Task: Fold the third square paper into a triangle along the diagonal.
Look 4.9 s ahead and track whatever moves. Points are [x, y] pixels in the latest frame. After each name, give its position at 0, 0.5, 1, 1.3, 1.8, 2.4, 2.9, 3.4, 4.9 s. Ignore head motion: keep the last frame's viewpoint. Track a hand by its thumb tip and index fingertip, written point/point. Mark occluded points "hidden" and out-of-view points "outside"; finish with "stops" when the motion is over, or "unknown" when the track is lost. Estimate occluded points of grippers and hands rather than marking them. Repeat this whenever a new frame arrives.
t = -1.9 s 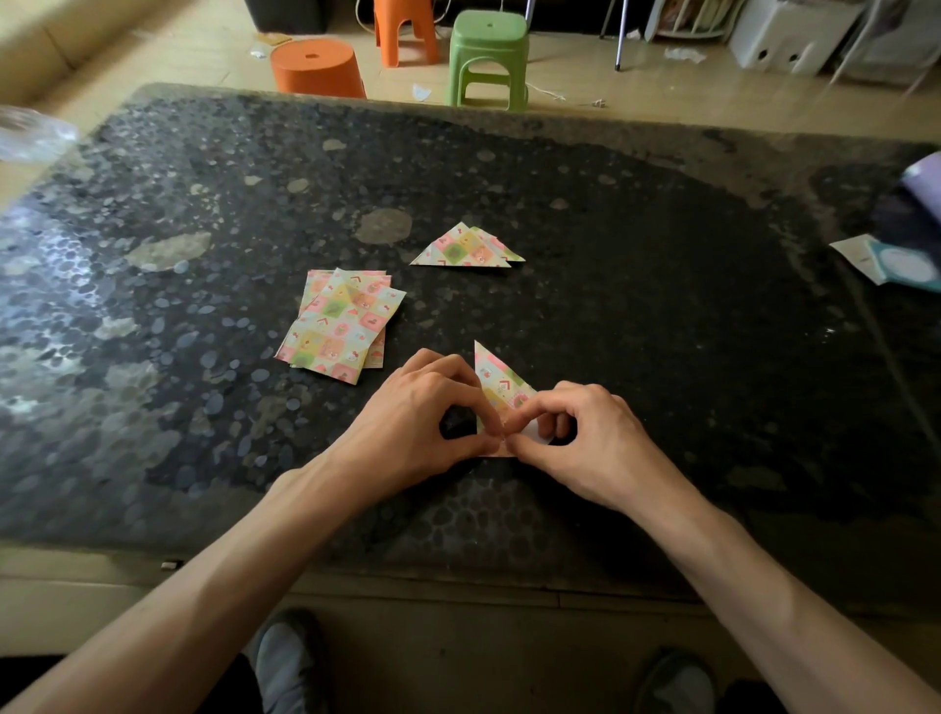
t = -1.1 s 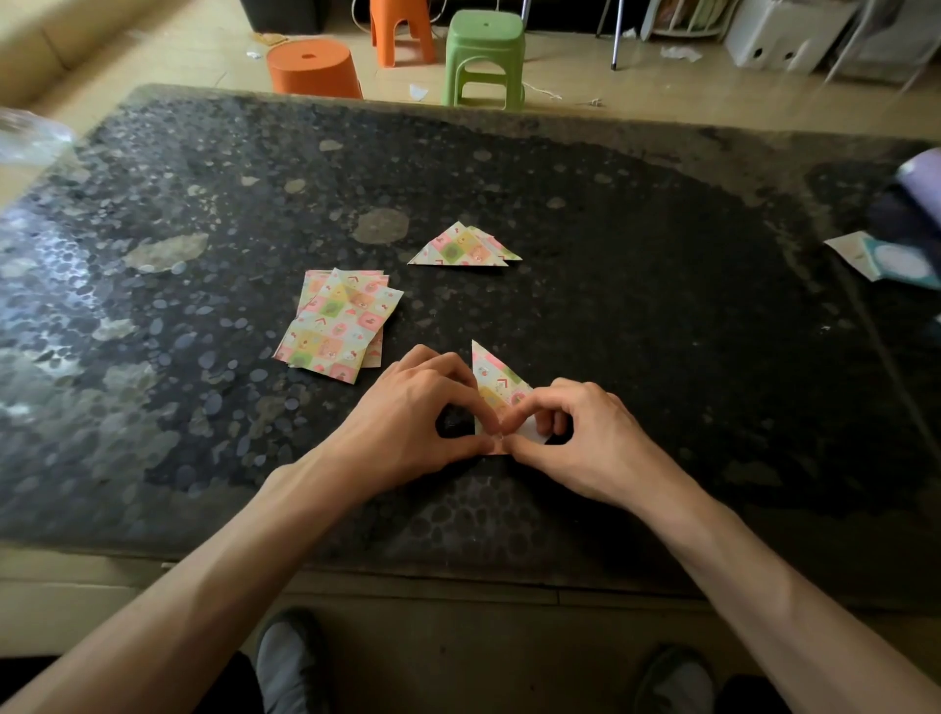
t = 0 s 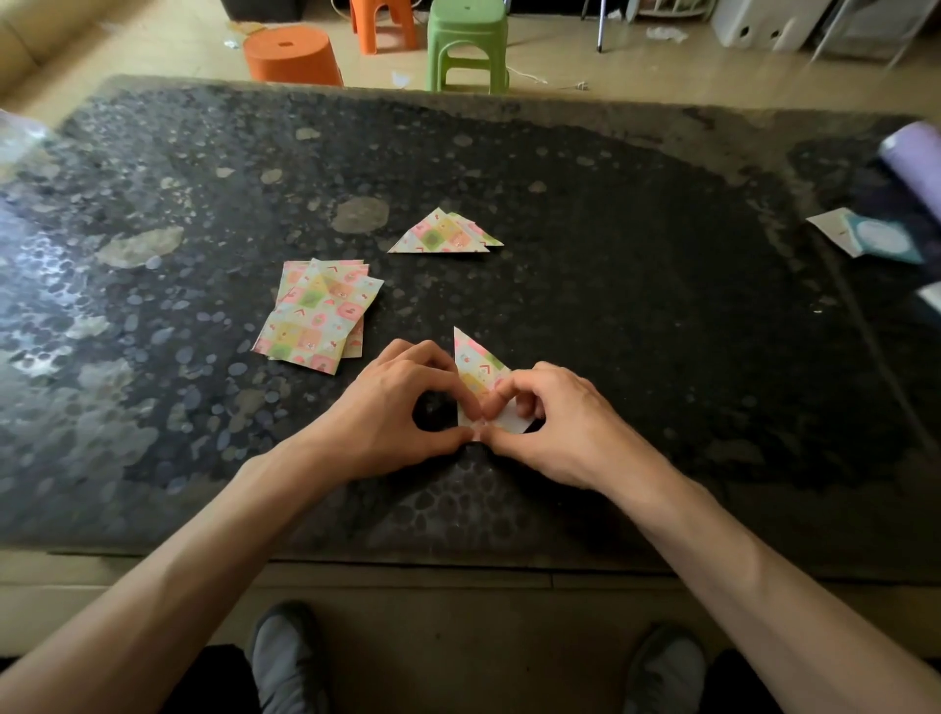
patterned origami paper: [487, 392] [486, 392] [488, 393] [489, 391] [492, 389] [496, 388] [498, 425] [495, 411] [485, 391]
left hand: [481, 437]/[483, 416] [484, 431]/[481, 413] [497, 432]/[478, 414] [497, 433]/[478, 414] [485, 427]/[471, 381] [482, 415]/[477, 342] [477, 400]/[490, 361] [480, 417]/[484, 370] [462, 433]/[457, 435]
right hand: [469, 432]/[486, 416] [492, 434]/[484, 410] [518, 441]/[489, 407] [514, 411]/[502, 383] [519, 391]/[517, 359] [493, 408]/[492, 354] [494, 383]/[501, 359] [502, 390]/[492, 365] [491, 433]/[488, 433]

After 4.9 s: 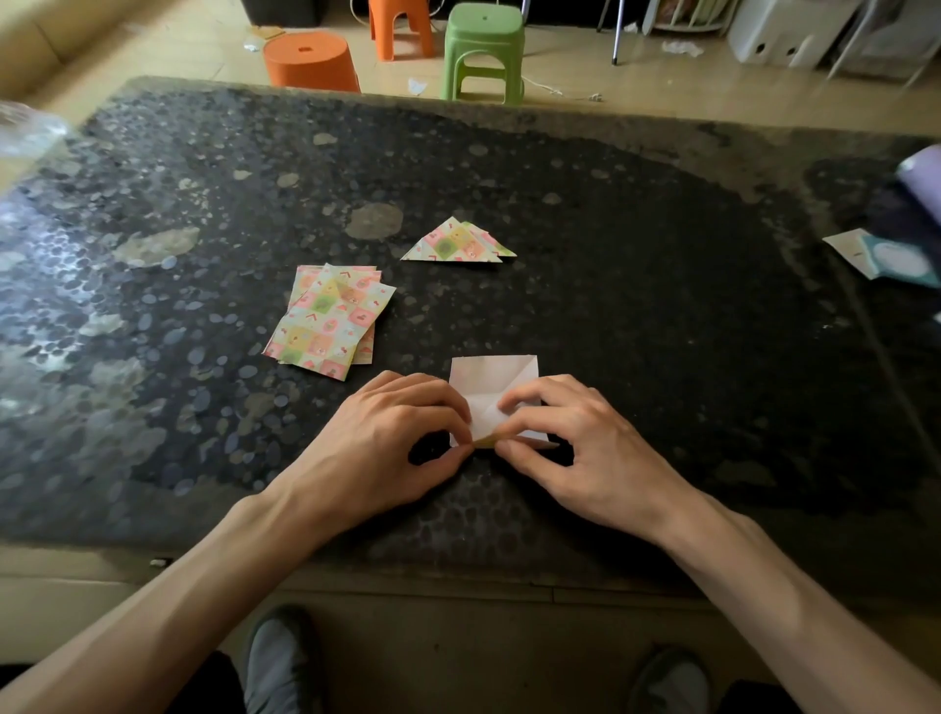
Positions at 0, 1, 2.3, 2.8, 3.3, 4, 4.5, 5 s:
left hand: [470, 445]/[465, 447] [476, 422]/[458, 423] [471, 437]/[470, 397] [473, 432]/[489, 411] stops
right hand: [499, 446]/[496, 445] [492, 404]/[503, 402] [508, 406]/[509, 398] [508, 406]/[509, 400] [508, 403]/[511, 398] [492, 415]/[507, 386] [472, 435]/[495, 389] [470, 435]/[493, 388]

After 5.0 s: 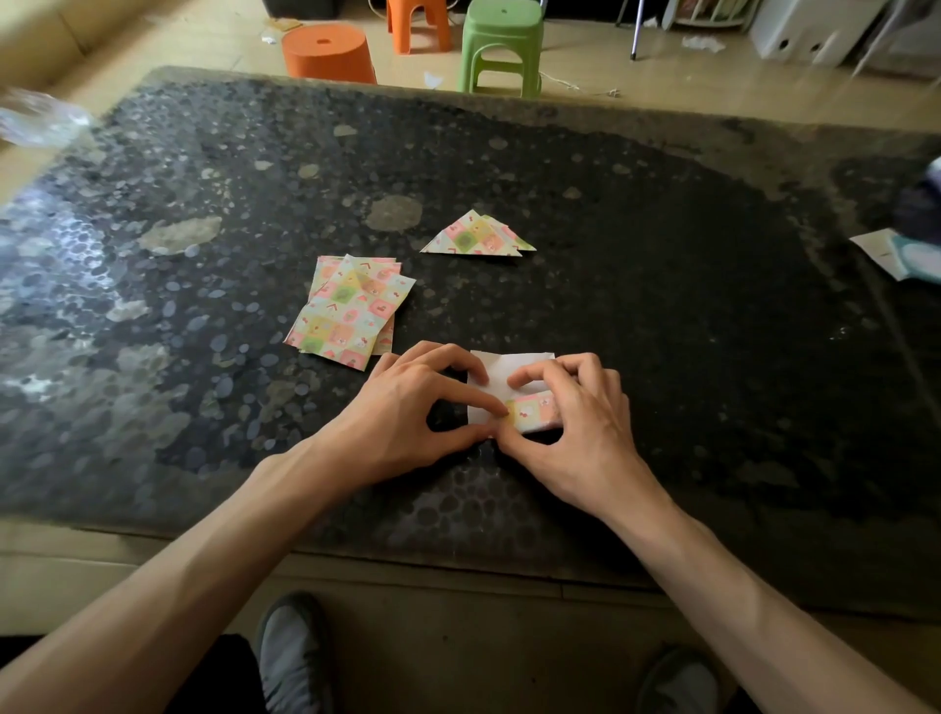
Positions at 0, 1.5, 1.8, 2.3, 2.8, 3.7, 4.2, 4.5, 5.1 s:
patterned origami paper: [515, 396] [515, 396] [513, 396] [515, 396] [515, 396] [515, 396] [514, 396] [515, 394] [514, 417]
left hand: [498, 427]/[509, 409] [489, 426]/[506, 409] [490, 426]/[505, 409] [511, 423]/[506, 410] [510, 425]/[503, 407] [504, 429]/[505, 409] [488, 423]/[487, 392] [489, 407]/[476, 379] [478, 392]/[502, 390]
right hand: [488, 428]/[512, 382] [500, 430]/[509, 383] [517, 429]/[514, 383] [522, 430]/[527, 390] [539, 416]/[532, 384] [529, 414]/[534, 380] [541, 418]/[535, 378] [542, 407]/[535, 375] [536, 384]/[533, 372]

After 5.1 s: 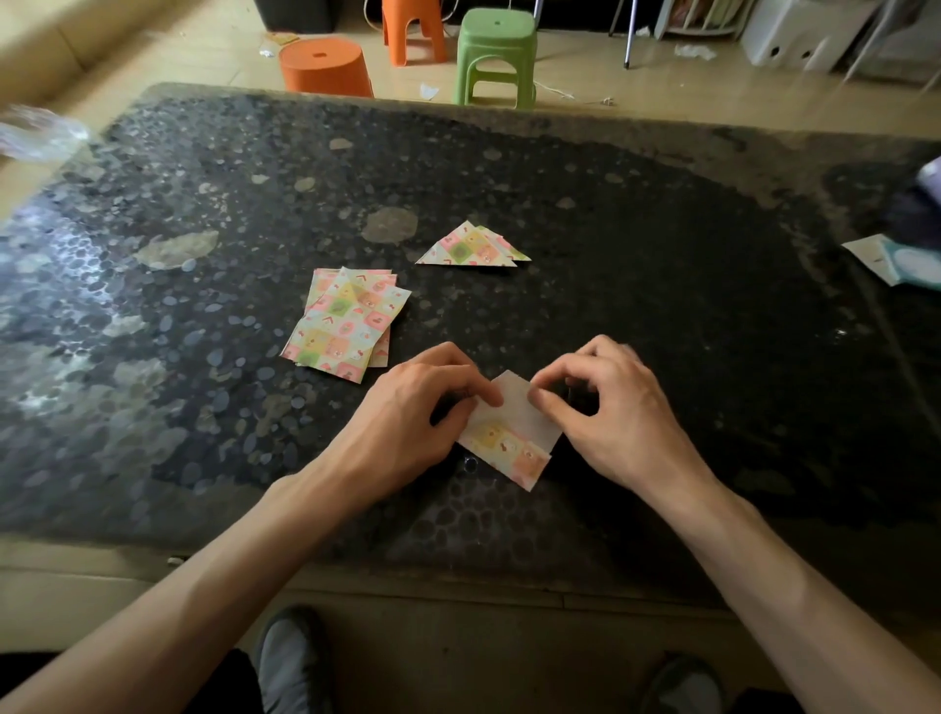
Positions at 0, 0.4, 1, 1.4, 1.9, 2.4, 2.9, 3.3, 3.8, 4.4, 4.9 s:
patterned origami paper: [510, 428] [515, 394] [499, 406] [493, 411] [505, 400] [499, 400] [492, 398] [496, 398] [492, 407] stops
left hand: [474, 403]/[498, 401] [508, 428]/[496, 388] [467, 413]/[496, 395] [521, 447]/[517, 404] [482, 417]/[510, 410] [508, 405]/[513, 412] [500, 394]/[472, 390] [491, 375]/[466, 405] [483, 386]/[455, 408] stops
right hand: [532, 394]/[529, 383] [539, 409]/[539, 419] [539, 404]/[518, 388] [508, 424]/[502, 411] [530, 419]/[521, 407] [534, 425]/[530, 419] [524, 406]/[540, 417] [516, 402]/[540, 415] stops

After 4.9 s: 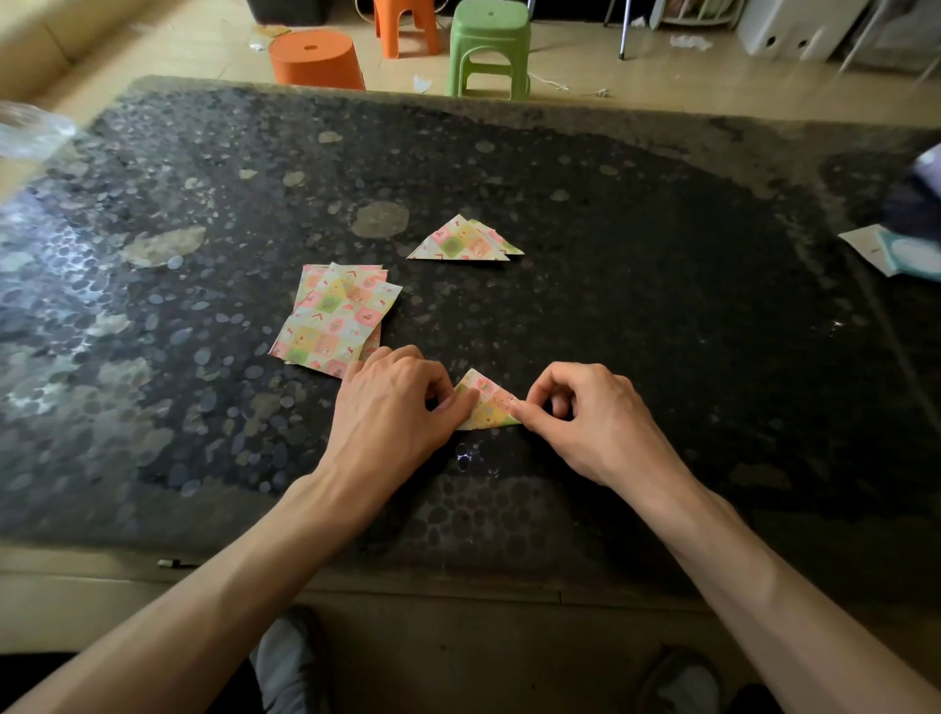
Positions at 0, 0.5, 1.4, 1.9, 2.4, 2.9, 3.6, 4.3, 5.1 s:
left hand: [473, 383]/[443, 408] [476, 387]/[448, 381] [471, 406]/[488, 384] [473, 405]/[489, 382] [469, 404]/[486, 379] [466, 409]/[484, 382] [464, 415]/[484, 378] [474, 406]/[483, 383] [467, 415]/[480, 377]
right hand: [509, 404]/[533, 411] [507, 401]/[527, 387] [512, 401]/[506, 393] [489, 402]/[511, 395] [480, 413]/[508, 396] [469, 420]/[508, 396] [465, 421]/[507, 400] [483, 402]/[508, 397] [468, 426]/[508, 403]

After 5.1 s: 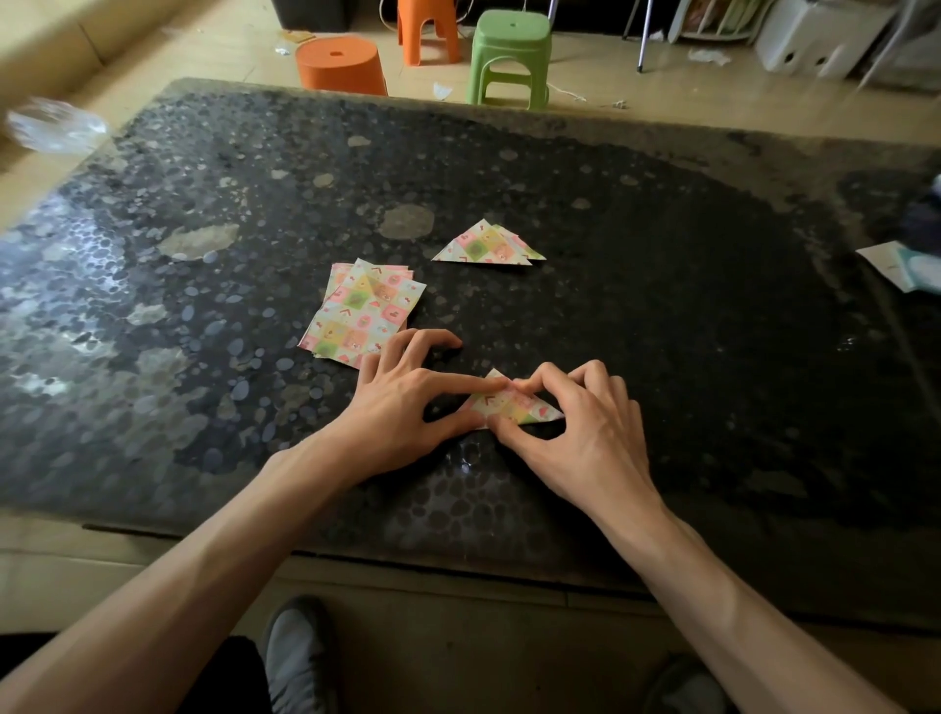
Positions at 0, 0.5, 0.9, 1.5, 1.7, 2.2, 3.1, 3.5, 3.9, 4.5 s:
patterned origami paper: [503, 405] [501, 404] [500, 404] [499, 404] [500, 404] [500, 403] [500, 404] [501, 404] [500, 402] [497, 375]
left hand: [491, 412]/[503, 376] [459, 422]/[496, 374] [455, 420]/[494, 372] [471, 398]/[489, 374] [471, 401]/[493, 389] [492, 412]/[497, 390] [490, 413]/[497, 390] [474, 420]/[494, 387] [469, 425]/[473, 382] [488, 380]/[479, 403]
right hand: [490, 422]/[529, 402] [483, 422]/[530, 400] [465, 424]/[525, 394] [476, 423]/[522, 392] [483, 421]/[523, 388] [501, 408]/[524, 376] [559, 423]/[543, 371] [569, 418]/[536, 374] [521, 400]/[534, 389] [496, 393]/[502, 387]

